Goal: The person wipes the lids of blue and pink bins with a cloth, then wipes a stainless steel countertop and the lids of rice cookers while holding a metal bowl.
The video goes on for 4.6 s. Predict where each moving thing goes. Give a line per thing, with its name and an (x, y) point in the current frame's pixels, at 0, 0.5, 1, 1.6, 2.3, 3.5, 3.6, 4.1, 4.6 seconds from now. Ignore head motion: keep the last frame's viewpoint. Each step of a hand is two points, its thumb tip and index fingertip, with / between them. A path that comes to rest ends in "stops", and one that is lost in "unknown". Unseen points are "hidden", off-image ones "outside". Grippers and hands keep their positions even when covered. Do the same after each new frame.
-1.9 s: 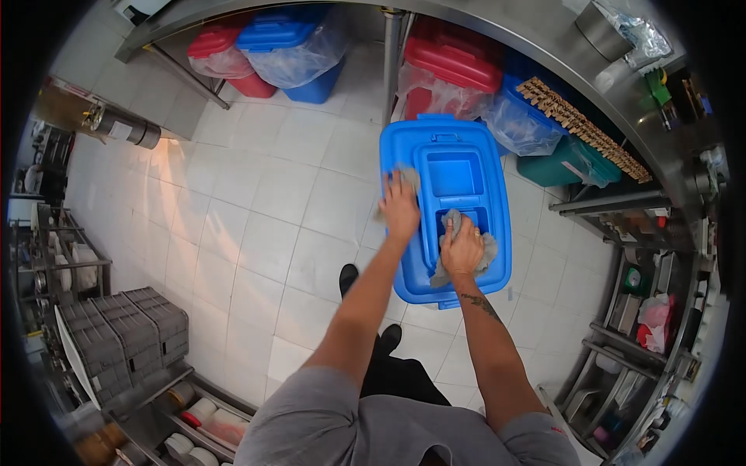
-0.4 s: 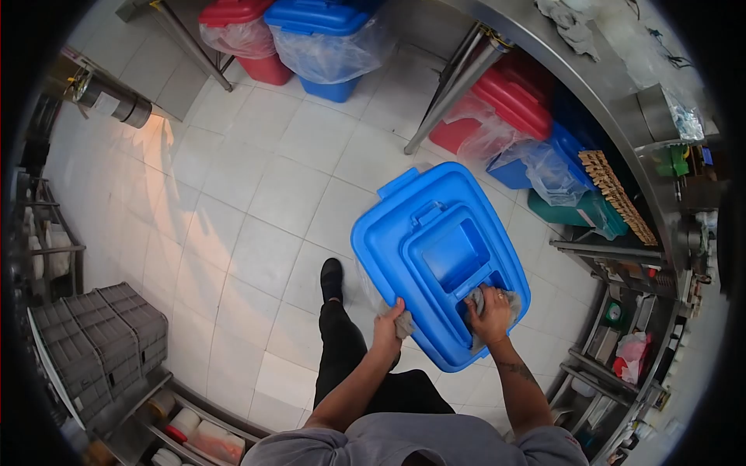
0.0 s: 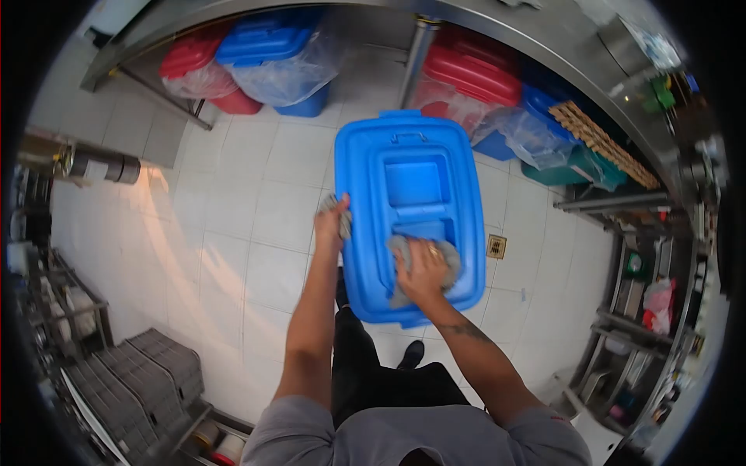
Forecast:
large blue lidded bin: (410, 217) (448, 230) (435, 197) (412, 234) (399, 196) (301, 134) (306, 132) (282, 78) (307, 55)
beige-gray cleaning cloth: (336, 217) (396, 181) (399, 182) (388, 194) (369, 193) (297, 156) (298, 154) (283, 107) (323, 55)
gray cleaning cloth: (424, 263) (521, 280) (466, 189) (418, 316) (466, 248) (387, 223) (385, 224) (345, 195) (388, 117)
left hand: (347, 196)/(344, 202) (413, 187)/(401, 172) (416, 188)/(403, 177) (408, 197)/(390, 188) (384, 190)/(366, 191) (304, 176)/(302, 154) (303, 175)/(303, 151) (281, 124)/(286, 105) (332, 72)/(335, 55)
right hand: (398, 252)/(408, 239) (552, 277)/(540, 260) (473, 161)/(483, 166) (457, 280)/(447, 282) (472, 224)/(467, 231) (402, 206)/(405, 217) (402, 207)/(403, 220) (368, 175)/(360, 186) (399, 110)/(399, 123)

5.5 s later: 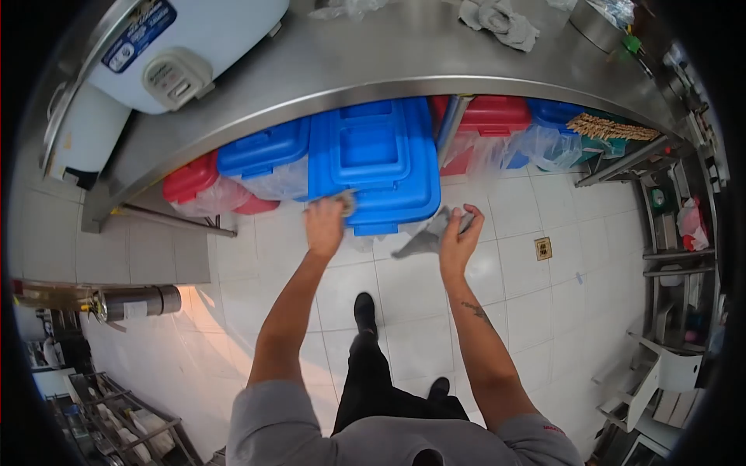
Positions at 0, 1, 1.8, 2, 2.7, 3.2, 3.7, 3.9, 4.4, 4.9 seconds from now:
large blue lidded bin: (373, 161) (368, 150) (405, 138) stops
large pink lidded bin: (484, 128) (484, 128) (484, 128) (484, 128) (484, 128) (496, 139) (515, 166) (521, 185) (527, 187) (522, 192)
beige-gray cleaning cloth: (339, 204) hidden (464, 113) (460, 116) (450, 120) (451, 125) (492, 184) (517, 231) (491, 204) (524, 205)
gray cleaning cloth: (429, 235) hidden (547, 279) (532, 219) (510, 155) (514, 154) (555, 225) (563, 265) (567, 184) (567, 180)
left hand: (344, 214)/(348, 201) (353, 117)/(350, 107) (474, 109)/(440, 101) (474, 115)/(444, 106) (444, 120)/(420, 107) (463, 127)/(441, 111) (500, 197)/(492, 179) (522, 243)/(516, 223) (499, 212)/(487, 201) (467, 131)/(459, 125)
right hand: (454, 207)/(463, 202) (386, 128)/(393, 118) (579, 242)/(573, 239) (553, 184)/(547, 183) (520, 118)/(515, 121) (526, 129)/(519, 130) (565, 198)/(554, 205) (573, 238)/(567, 245) (560, 186)/(560, 167) (558, 188)/(562, 162)

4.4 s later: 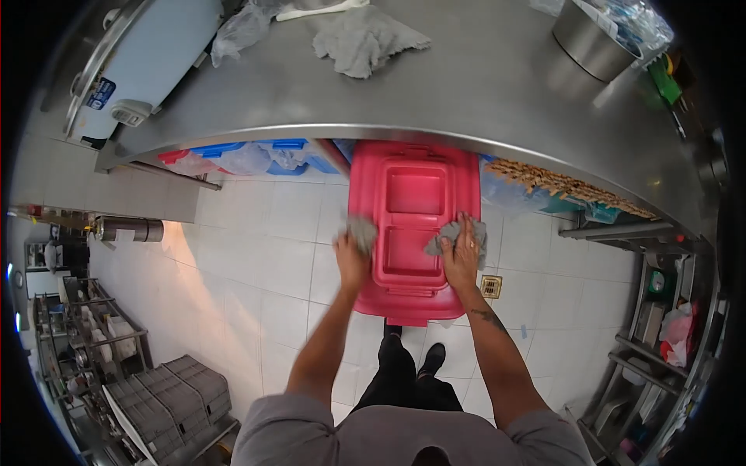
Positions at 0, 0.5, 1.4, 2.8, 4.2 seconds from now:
beige-gray cleaning cloth: (360, 233) (399, 245) (471, 266) (419, 266) (438, 197)
gray cleaning cloth: (457, 240) (458, 235) (484, 307) (487, 333) (454, 250)
left hand: (367, 244)/(356, 229) (380, 150)/(377, 142) (475, 293)/(484, 284) (417, 272)/(417, 265) (437, 207)/(438, 195)
right hand: (441, 240)/(460, 216) (439, 241)/(462, 212) (489, 307)/(497, 297) (522, 316)/(502, 308) (438, 255)/(456, 234)

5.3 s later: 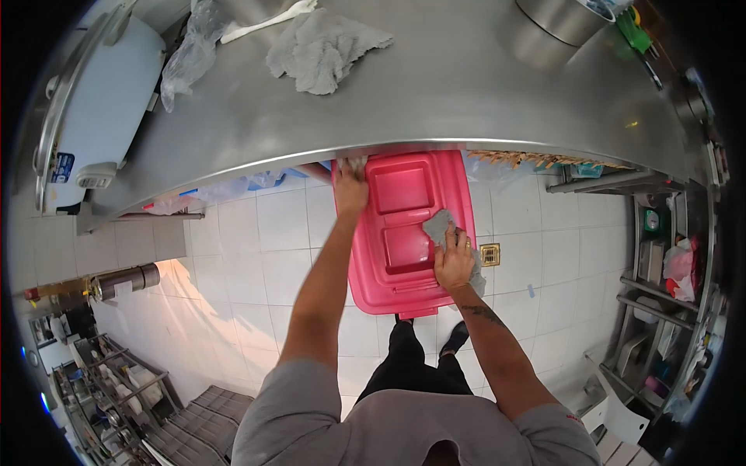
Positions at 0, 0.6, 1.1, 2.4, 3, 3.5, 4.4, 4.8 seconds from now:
beige-gray cleaning cloth: (352, 168) (359, 235) (366, 291) (373, 247) (395, 287) (397, 289) (366, 187) (434, 172)
gray cleaning cloth: (449, 238) (445, 233) (446, 233) (469, 276) (467, 283) (469, 292) (470, 278) (470, 281)
left hand: (359, 165)/(350, 162) (353, 157)/(351, 157) (372, 301)/(359, 287) (389, 260)/(389, 247) (384, 282)/(368, 277) (377, 287)/(365, 272) (374, 151)/(369, 146) (452, 206)/(453, 200)
right hand: (440, 248)/(452, 223) (439, 245)/(450, 222) (444, 249)/(452, 229) (454, 279)/(473, 247) stops

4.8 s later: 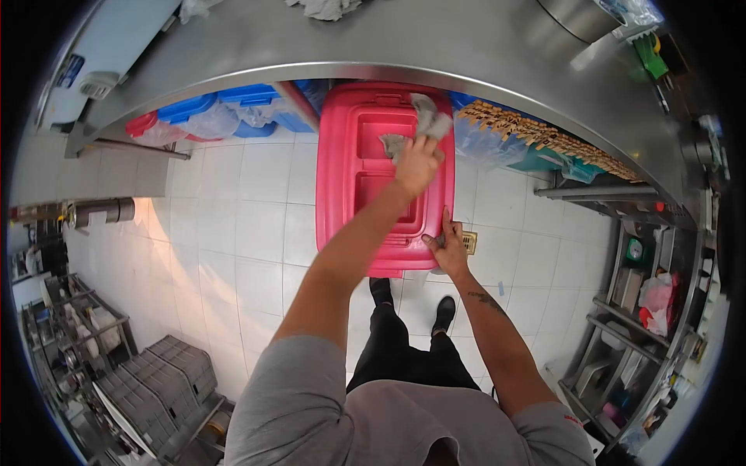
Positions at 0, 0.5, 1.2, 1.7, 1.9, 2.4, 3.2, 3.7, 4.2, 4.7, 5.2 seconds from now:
large pink lidded bin: (385, 177) (388, 195) (376, 196) (382, 173) (384, 168) (377, 179) (386, 164) (388, 134) (404, 124) (369, 90) hidden
beige-gray cleaning cloth: (422, 126) (323, 240) (357, 258) (329, 172) (327, 120) (326, 253) (378, 215) (367, 219) (354, 223) (334, 229) hidden
gray cleaning cloth: (442, 247) (472, 274) (424, 188) (425, 188) (427, 187) (426, 188) (441, 214) (421, 211) (390, 207) (340, 201) (106, 40)
light gray rag: (326, 7) (326, 7) (326, 7) (326, 7) (326, 7) (326, 7) (326, 7) (326, 7) (326, 7) (326, 7) outside
left hand: (435, 162)/(437, 157) (330, 248)/(319, 233) (363, 267)/(349, 256) (316, 161)/(309, 152) (330, 125)/(317, 116) (322, 250)/(321, 251) (388, 220)/(370, 193) (375, 90)/(366, 78) (389, 100)/(386, 89) (315, 181)/(343, 181) (112, 22)/(117, 8)
right hand: (424, 239)/(448, 208) (487, 250)/(488, 238) (408, 188)/(431, 170) (409, 186)/(430, 161) (410, 185)/(429, 160) (411, 185)/(430, 163) (415, 225)/(431, 197) (422, 102)/(428, 94) (428, 95)/(433, 91) (336, 146)/(321, 132) outside

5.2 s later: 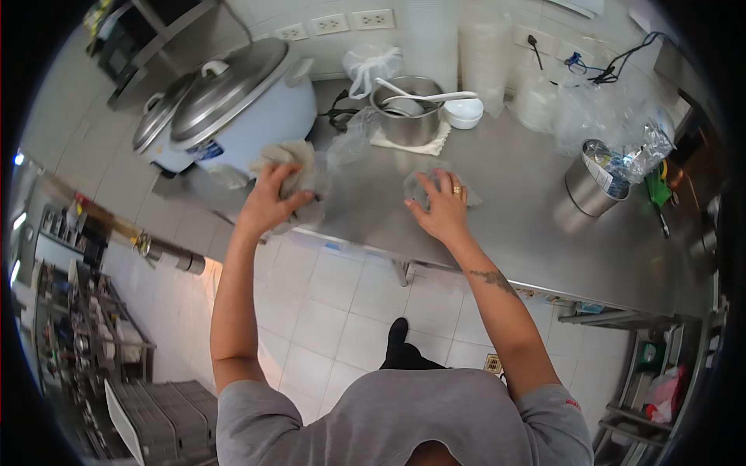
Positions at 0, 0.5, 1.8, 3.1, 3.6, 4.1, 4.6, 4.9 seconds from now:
beige-gray cleaning cloth: (286, 167) (500, 199) hidden (494, 236) (557, 158) (508, 252) (679, 303) (658, 280)
gray cleaning cloth: (297, 203) (502, 225) hidden (471, 256) (549, 177) (502, 271) (672, 312) (649, 296)
light gray rag: (441, 189) (568, 179) (481, 130) (616, 236) (647, 228) (679, 339) (659, 394) (648, 407)
metal bowl filled with wrappers: (599, 178) (599, 178) (599, 178) (599, 178) (631, 197) (686, 303) (666, 368) (658, 382)
crumpled clear plastic bag: (352, 140) (352, 140) (310, 112) hidden hidden hidden hidden hidden
left hand: (307, 194)/(299, 169) (521, 238)/(520, 201) (353, 108)/(338, 98) (485, 266)/(493, 230) (573, 180)/(567, 155) (494, 289)/(511, 256) (669, 319)/(679, 308) (655, 283)/(662, 270)
right hand: (422, 197)/(426, 173) (569, 178)/(576, 167) (325, 110)/(322, 99) (620, 222)/(621, 222) (651, 217)/(650, 216) (689, 331)/(689, 329) (661, 393)/(662, 391) (653, 404)/(653, 402)

